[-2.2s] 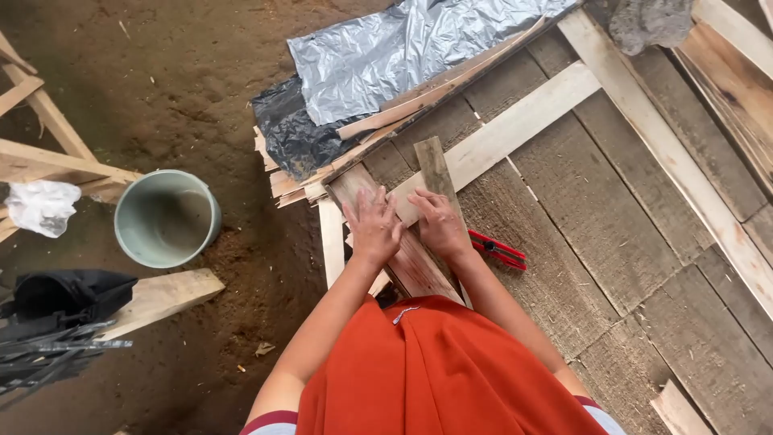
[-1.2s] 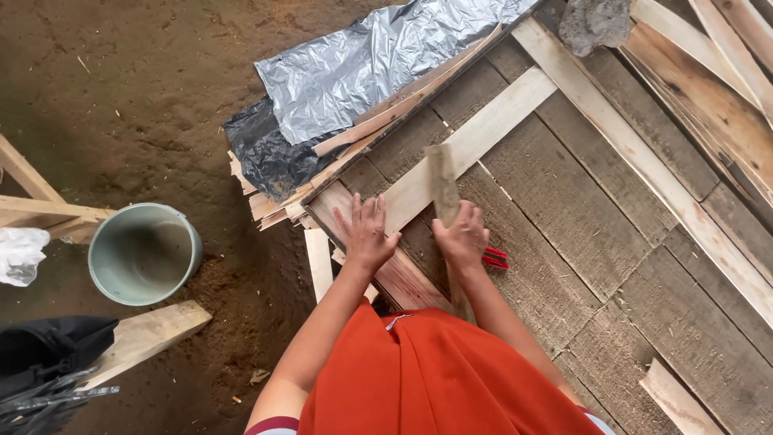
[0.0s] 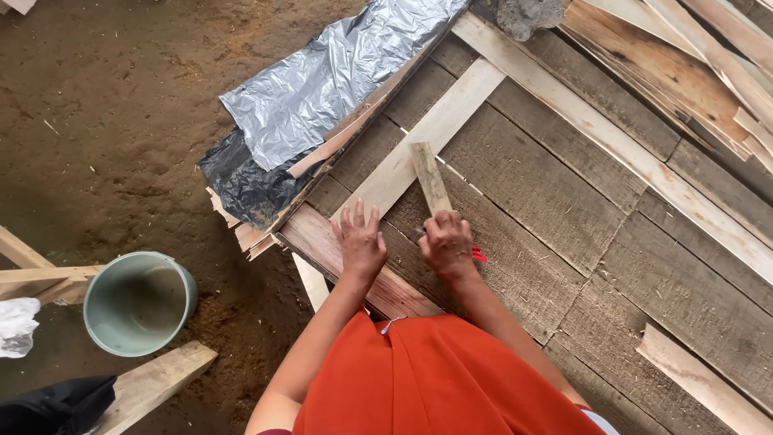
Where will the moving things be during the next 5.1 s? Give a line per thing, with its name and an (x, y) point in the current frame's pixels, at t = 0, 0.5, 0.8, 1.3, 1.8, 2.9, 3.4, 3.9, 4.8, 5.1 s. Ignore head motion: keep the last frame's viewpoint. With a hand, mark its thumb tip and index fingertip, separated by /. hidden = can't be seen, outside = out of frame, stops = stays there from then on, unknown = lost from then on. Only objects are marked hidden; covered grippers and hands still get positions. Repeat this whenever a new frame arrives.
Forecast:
pale wood veneer strip: (419, 147) (419, 147) (416, 140) (401, 131) (395, 125) (388, 127) (381, 123) (384, 127) (316, 211) (359, 172)
dark weathered wooden slat: (446, 233) (446, 233) (446, 233) (453, 212) stops
red utility knife: (459, 245) (438, 240) (443, 204) (423, 190) hidden hidden (388, 194) (376, 202) (381, 219) (413, 184)
left hand: (379, 237)/(377, 211) (375, 230)/(358, 200) (368, 227)/(350, 198) (357, 216)/(340, 192) (353, 212)/(345, 192) (347, 212)/(340, 194) (346, 208)/(343, 197) (328, 190)/(321, 175) (373, 186)/(360, 178) (334, 206)/(341, 204)
right hand: (429, 236)/(430, 230) (448, 193)/(446, 197) (415, 213)/(436, 193) (407, 199)/(417, 180) (377, 186)/(388, 163) (396, 173)/(399, 162) (375, 173)/(390, 169) (371, 181)/(385, 171) (375, 188)/(380, 188) (413, 155)/(424, 154)

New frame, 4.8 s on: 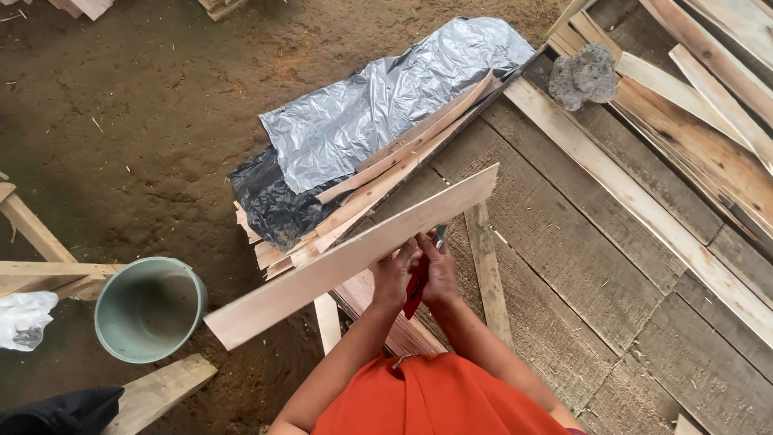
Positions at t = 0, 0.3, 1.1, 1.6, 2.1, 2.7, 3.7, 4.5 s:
pale wood veneer strip: (356, 255) (403, 221) (428, 200) (434, 181) (438, 176) stops
red utility knife: (422, 273) (457, 241) (421, 272) (422, 249) (424, 244) (429, 244) (447, 233) (443, 236)
left hand: (419, 240)/(406, 230) (377, 253)/(382, 252) (379, 278)/(363, 256) (387, 281)/(379, 261) (384, 282)/(377, 253) (384, 283)/(376, 254) (380, 270)/(372, 244) (379, 275)/(376, 245)
right hand: (418, 240)/(421, 239) (459, 212)/(469, 212) (400, 250)/(415, 245) (413, 229)/(426, 219) (418, 225)/(429, 215) (416, 222)/(430, 212) (426, 224)/(428, 211) (423, 224)/(424, 210)

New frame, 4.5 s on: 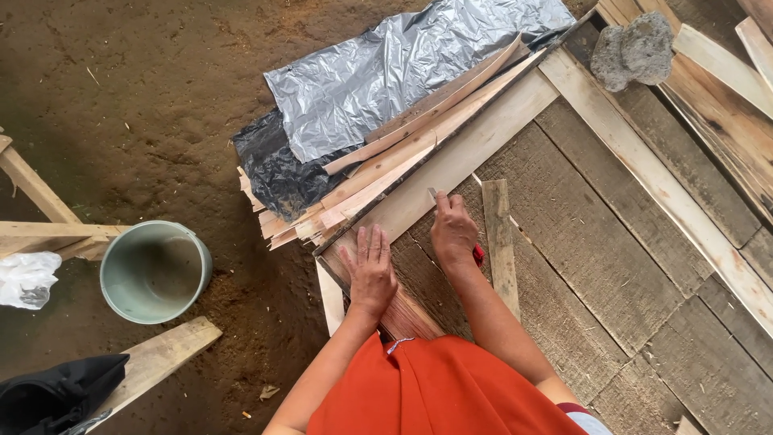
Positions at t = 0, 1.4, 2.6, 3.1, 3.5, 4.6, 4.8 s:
red utility knife: (458, 227) (558, 139) (572, 111) (543, 147) (449, 229) (403, 253) (404, 254)
left hand: (388, 264)/(386, 233) (514, 155)/(535, 123) (544, 105)/(544, 85) (495, 162)/(506, 138) (405, 259)/(404, 230) (391, 284)/(381, 259) (391, 278)/(380, 246)
right hand: (437, 213)/(439, 198) (550, 135)/(559, 131) (558, 103)/(571, 100) (536, 143)/(541, 139) (443, 227)/(448, 221) (391, 248)/(380, 234) (391, 248)/(379, 233)

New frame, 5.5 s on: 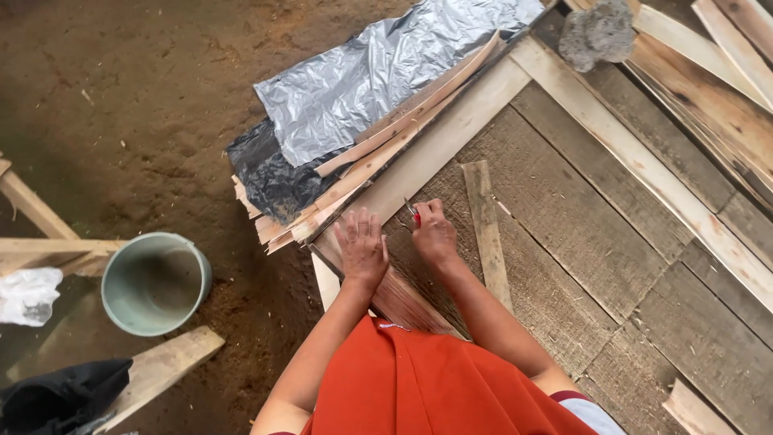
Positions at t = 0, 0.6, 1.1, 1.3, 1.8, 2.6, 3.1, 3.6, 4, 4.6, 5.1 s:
pale wood veneer strip: (440, 143) (439, 143) (439, 150) (427, 157) (424, 171) (387, 218) (389, 240) (392, 244) (397, 249) (387, 250) (389, 250)
dark weathered wooden slat: (488, 240) (488, 240) (488, 240) (488, 240) (488, 240) (495, 266) (543, 273) (540, 263) (561, 260) stops
red utility knife: (418, 220) (409, 235) (418, 232) (416, 242) (427, 244) (480, 250) (545, 246) (546, 257) (567, 252) stops
left hand: (385, 240)/(375, 216) (381, 230)/(381, 217) (388, 235)/(348, 204) (346, 227)/(326, 213) (347, 256)/(357, 246) (361, 215)/(351, 230) (385, 227)/(372, 229) (464, 252)/(465, 214) (487, 271)/(485, 226) (508, 263)/(506, 223) (506, 265)/(506, 224)
right hand: (415, 220)/(415, 211) (397, 208)/(407, 207) (406, 204)/(411, 205) (400, 214)/(408, 214) (417, 218)/(427, 207) (464, 251)/(475, 238) (534, 250)/(547, 242) (525, 266)/(547, 256) (551, 263)/(569, 254) (519, 250)/(520, 250) (553, 266)/(568, 257)

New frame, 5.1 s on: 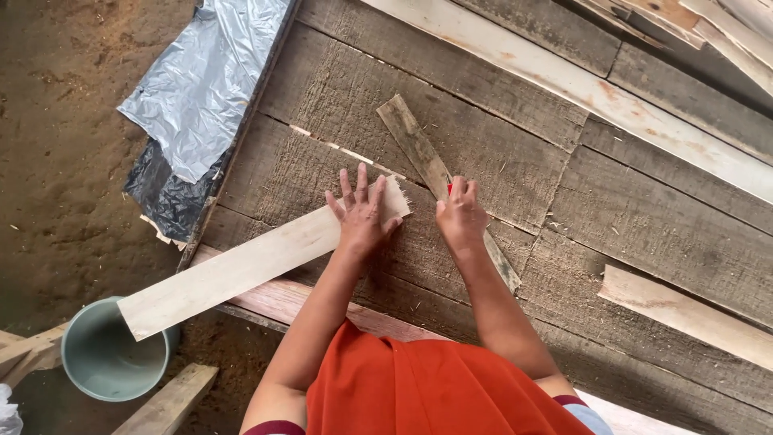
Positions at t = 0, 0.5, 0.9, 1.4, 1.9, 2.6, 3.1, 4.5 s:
dark weathered wooden slat: (449, 193) (456, 196) (417, 203) (399, 226) stops
red utility knife: (451, 190) (461, 189) (438, 195) (405, 225) (422, 216) (415, 215) (409, 217) (405, 196)
left hand: (397, 222)/(382, 178) (396, 224)/(372, 181) (387, 208)/(368, 171) (387, 213)/(374, 179) (394, 223)/(374, 180) (394, 224)/(382, 186) stops
right hand: (442, 205)/(454, 189) (447, 208)/(463, 191) (419, 210)/(431, 195) (392, 246)/(413, 215) (404, 237)/(416, 218) (403, 230)/(407, 216) (396, 241)/(403, 207) (399, 200)/(406, 200)

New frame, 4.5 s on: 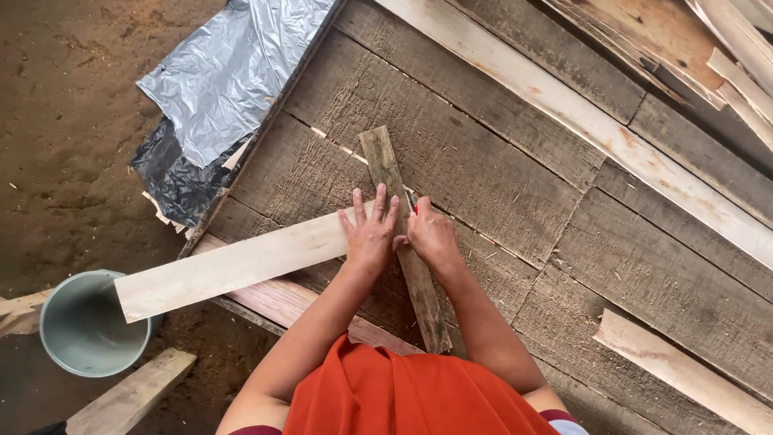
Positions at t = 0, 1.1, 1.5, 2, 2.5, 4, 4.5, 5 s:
red utility knife: (417, 214) (422, 242) (430, 258) (416, 211) (417, 211) (416, 208) (419, 223) (431, 252)
right hand: (410, 218)/(418, 218) (415, 248)/(421, 247) (424, 263)/(429, 266) (409, 213)/(416, 217) (410, 214)/(418, 216) (405, 212)/(413, 214) (414, 230)/(421, 229) (424, 260)/(432, 261)

